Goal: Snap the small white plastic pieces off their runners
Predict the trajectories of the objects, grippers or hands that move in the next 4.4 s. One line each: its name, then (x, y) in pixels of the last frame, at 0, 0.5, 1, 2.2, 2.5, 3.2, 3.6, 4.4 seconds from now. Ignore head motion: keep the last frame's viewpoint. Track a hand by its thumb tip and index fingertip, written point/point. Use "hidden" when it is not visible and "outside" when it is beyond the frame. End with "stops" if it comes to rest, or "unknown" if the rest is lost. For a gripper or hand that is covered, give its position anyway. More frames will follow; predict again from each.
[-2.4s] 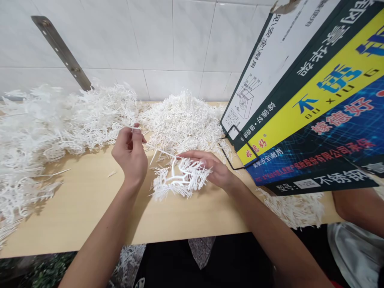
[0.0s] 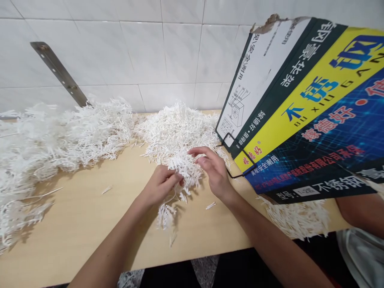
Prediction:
white plastic runner with small pieces: (180, 180) (180, 187) (179, 201) (181, 197) (188, 194) (188, 187) (188, 186) (188, 208)
left hand: (180, 174)/(178, 189) (190, 175)/(178, 189) (187, 186)/(172, 200) (195, 183)/(173, 193) (189, 169)/(177, 190) (193, 173)/(193, 160) (189, 168)/(181, 181) (183, 191)/(170, 198)
right hand: (197, 157)/(189, 152) (182, 169)/(186, 172) (197, 152)/(193, 165) (188, 158)/(187, 169) (192, 153)/(186, 150) (188, 169)/(192, 167) (191, 165)/(191, 164) (191, 185)/(192, 190)

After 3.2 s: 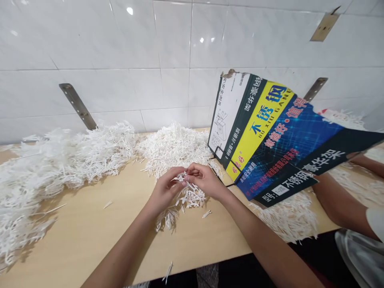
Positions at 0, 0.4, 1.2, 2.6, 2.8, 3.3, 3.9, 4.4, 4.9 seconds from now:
white plastic runner with small pieces: (185, 194) (185, 194) (184, 211) (185, 191) (182, 196) (182, 200) (184, 197) (189, 204) (182, 191)
left hand: (188, 180)/(188, 170) (185, 177)/(178, 189) (179, 195)/(169, 204) (184, 178)/(181, 183) (183, 178)/(181, 183) (183, 187)/(173, 196) (184, 175)/(179, 190) (181, 184)/(177, 198) (168, 167)/(173, 166)
right hand: (184, 178)/(187, 177) (186, 174)/(187, 173) (186, 189)/(188, 196) (184, 174)/(185, 175) (180, 178)/(187, 180) (181, 185)/(186, 189) (183, 178)/(188, 181) (187, 180)/(190, 185) (183, 174)/(184, 180)

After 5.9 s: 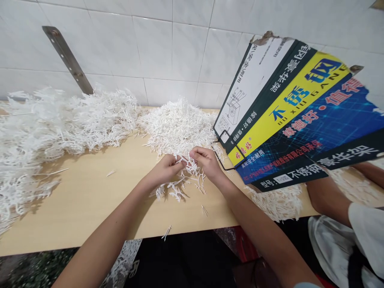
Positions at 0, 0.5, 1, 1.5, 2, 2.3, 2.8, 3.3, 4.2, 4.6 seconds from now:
white plastic runner with small pieces: (185, 172) (185, 174) (178, 170) (183, 166) (184, 172) (185, 172) (183, 168) (185, 176) (182, 165) (182, 164)
left hand: (189, 163)/(175, 170) (190, 166)/(185, 172) (185, 161)/(182, 165) (189, 157)/(183, 162) (192, 163)/(186, 169) (189, 163)/(185, 169) (186, 150)/(184, 160) (190, 162)/(186, 170) (183, 150)/(181, 159) (179, 144)/(180, 159)
right hand: (189, 151)/(193, 160) (199, 151)/(206, 160) (196, 146)/(200, 157) (194, 146)/(190, 152) (188, 150)/(190, 157) (189, 151)/(190, 161) (196, 143)/(192, 143) (189, 156)/(194, 168) (192, 148)/(192, 147) (190, 152)/(190, 147)

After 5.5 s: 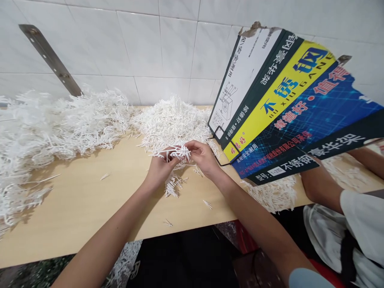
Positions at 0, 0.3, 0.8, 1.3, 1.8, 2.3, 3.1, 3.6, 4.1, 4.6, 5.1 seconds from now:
white plastic runner with small pieces: (177, 157) (177, 159) (176, 165) (179, 165) (173, 175) (175, 164) (170, 159) (172, 164) (177, 165) stops
left hand: (185, 155)/(184, 153) (184, 159)/(182, 162) (178, 157)/(176, 161) (183, 160)/(176, 165) (175, 147)/(174, 155) (174, 158)/(176, 148) (169, 155)/(170, 155) (170, 157)/(169, 162) (173, 160)/(175, 161) (181, 152)/(180, 159) (183, 152)/(179, 162)
right hand: (183, 154)/(184, 148) (184, 158)/(183, 153) (184, 154)/(181, 150) (182, 158)/(188, 162) (188, 176)/(187, 176) (135, 265)/(132, 268) (185, 137)/(174, 135) (174, 158)/(176, 154) (182, 156)/(183, 152) (185, 146)/(179, 148) (178, 153)/(178, 164)

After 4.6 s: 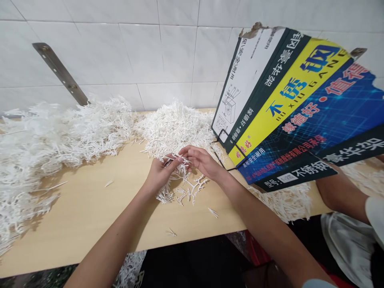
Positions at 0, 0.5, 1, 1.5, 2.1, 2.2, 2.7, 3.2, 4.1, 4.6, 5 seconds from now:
white plastic runner with small pieces: (180, 172) (179, 174) (176, 186) (178, 171) (180, 168) (179, 168) (175, 166) (155, 164) (169, 168) stops
left hand: (183, 158)/(182, 165) (185, 159)/(182, 168) (174, 164)/(163, 173) (171, 148)/(177, 160) (180, 154)/(181, 164) (181, 155)/(179, 161) (174, 152)/(174, 158) (158, 147)/(156, 162) (170, 154)/(167, 165) (170, 154)/(167, 168) (171, 155)/(169, 168)
right hand: (187, 152)/(181, 154) (180, 160)/(181, 171) (188, 161)/(193, 171) (187, 148)/(184, 150) (185, 151)/(187, 160) (184, 150)/(187, 159) (179, 155)/(181, 156) (203, 139)/(200, 139) (178, 164)/(182, 170) (181, 166)/(187, 173) (183, 166)/(189, 173)

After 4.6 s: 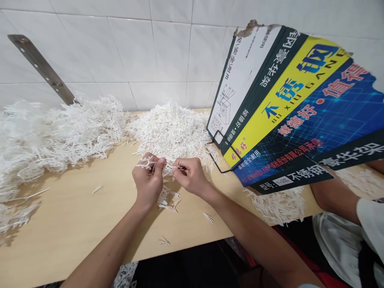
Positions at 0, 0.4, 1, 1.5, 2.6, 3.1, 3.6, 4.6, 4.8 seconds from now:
white plastic runner with small pieces: (163, 171) (165, 171) (137, 167) (158, 165) (164, 170) (168, 167) (168, 173) (121, 156) (121, 155)
left hand: (163, 157)/(160, 171) (164, 158)/(161, 173) (138, 150)/(140, 162) (158, 151)/(159, 163) (166, 156)/(169, 164) (178, 166)/(175, 166) (177, 167)/(172, 171) (137, 143)/(133, 145) (136, 144)/(130, 144)
right hand: (174, 170)/(181, 177) (176, 170)/(183, 178) (200, 159)/(202, 169) (170, 164)/(167, 153) (163, 168)/(168, 171) (170, 165)/(182, 175) (172, 173)/(181, 180) (171, 165)/(168, 162) (179, 156)/(180, 154)

